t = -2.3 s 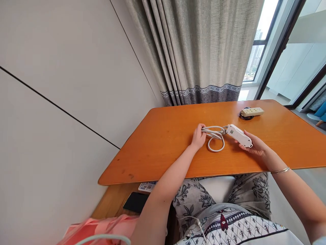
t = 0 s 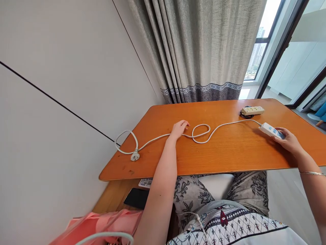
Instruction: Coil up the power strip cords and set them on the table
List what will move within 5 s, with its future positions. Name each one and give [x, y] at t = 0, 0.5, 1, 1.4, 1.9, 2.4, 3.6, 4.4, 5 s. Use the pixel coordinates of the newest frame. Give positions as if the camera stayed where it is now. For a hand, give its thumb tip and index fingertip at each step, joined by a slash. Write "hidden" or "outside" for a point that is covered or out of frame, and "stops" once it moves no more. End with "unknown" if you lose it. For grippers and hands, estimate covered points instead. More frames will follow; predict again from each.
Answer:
white power strip with white cord: [272, 132] [274, 130] [282, 126] [290, 126] [281, 118] stops
cream power strip with black cord: [253, 110] [253, 110] [253, 110] [253, 110] [253, 110] [236, 105] [261, 105] outside [293, 128]
left hand: [187, 122]/[188, 126] [191, 123]/[190, 123] [169, 117]/[173, 124] [177, 122]/[181, 128] [187, 121]/[185, 115] [194, 123]/[195, 119] [197, 119]/[196, 118] [179, 117]/[180, 124] [179, 117]/[179, 118]
right hand: [272, 137]/[273, 130] [275, 135]/[275, 127] [280, 128]/[279, 123] [258, 119]/[259, 112] [247, 113]/[244, 107] [234, 110]/[236, 101] [257, 113]/[275, 100] [308, 115]/outside [284, 129]/[280, 126]

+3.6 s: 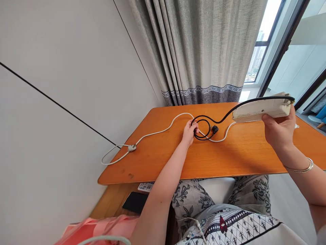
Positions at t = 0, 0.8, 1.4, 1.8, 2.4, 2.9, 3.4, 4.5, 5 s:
white power strip with white cord: [283, 121] [283, 121] [283, 121] [283, 121] [283, 121] [283, 121] [290, 121] [233, 147] [231, 144]
cream power strip with black cord: [262, 109] outside [295, 131] [295, 127] [297, 128] [296, 127] [299, 128] [249, 148] [240, 149]
left hand: [198, 122]/[196, 121] [180, 120]/[180, 127] [179, 120]/[179, 120] [179, 117]/[178, 117] [182, 125]/[182, 124] [188, 128]/[189, 125] [205, 138]/[208, 135] [236, 140]/[235, 131] [231, 151]/[228, 150]
right hand: [258, 117]/[277, 103] [310, 118]/outside [286, 132]/[281, 129] [279, 122]/[283, 124] [269, 119]/[277, 118] [227, 139]/[219, 125] [222, 135]/[221, 137] outside outside

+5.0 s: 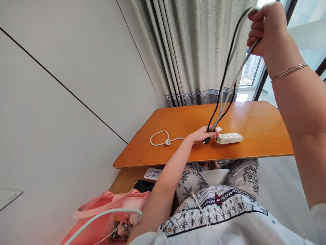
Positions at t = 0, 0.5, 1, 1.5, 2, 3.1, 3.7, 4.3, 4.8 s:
white power strip with white cord: [218, 130] [201, 137] [204, 135] [202, 136] [213, 142] [221, 154] [220, 149] hidden hidden
cream power strip with black cord: [229, 138] [191, 155] [204, 155] [204, 153] [209, 160] [213, 161] [214, 161] [212, 162] [209, 162]
left hand: [218, 135]/[216, 136] [193, 111]/[196, 124] [186, 111]/[190, 121] [188, 115]/[191, 122] [218, 128]/[217, 134] [220, 134]/[219, 139] [204, 125]/[219, 135] [227, 142]/[221, 139] [218, 138]/[216, 137]
right hand: [257, 23]/[257, 19] [257, 87]/[263, 90] [244, 126]/[242, 126] [241, 137]/[234, 131] [224, 155]/[216, 156] [219, 142]/[209, 141] [221, 126]/[217, 126] [217, 121]/[216, 111] [219, 135]/[210, 123]

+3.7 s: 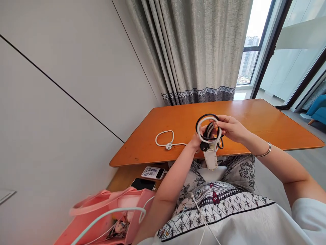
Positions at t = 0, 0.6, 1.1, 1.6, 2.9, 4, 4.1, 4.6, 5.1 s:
left hand: [199, 122]/[214, 132] [222, 139]/[216, 136] [214, 135]/[212, 134] [211, 128]/[210, 131] [213, 131]/[215, 135] [218, 131]/[213, 134] [218, 131]/[212, 134] [211, 129]/[208, 133] [210, 127]/[203, 132]
right hand: [215, 122]/[212, 122] [212, 118]/[212, 108] [215, 132]/[206, 120] [215, 125]/[215, 116] [216, 123]/[217, 112] [214, 119]/[212, 117] [214, 119]/[212, 117] [215, 120]/[207, 120] [214, 123]/[210, 124]

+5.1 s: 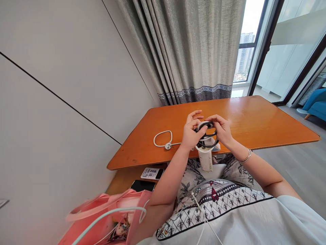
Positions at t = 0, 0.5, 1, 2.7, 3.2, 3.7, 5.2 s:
white power strip with white cord: [214, 145] [215, 143] [212, 142] [194, 135] [196, 132] [193, 129] [192, 130]
cream power strip with black cord: [205, 159] [205, 156] [204, 155] [202, 138] [204, 136] [202, 138] [204, 134]
left hand: [207, 125]/[200, 130] [204, 121]/[199, 126] [201, 118]/[201, 118] unknown
right hand: [211, 122]/[207, 122] [207, 125]/[204, 127] [211, 115]/[207, 120] [210, 110]/[209, 111] [215, 121]/[219, 120] [202, 129]/[201, 127] [211, 131]/[211, 129]

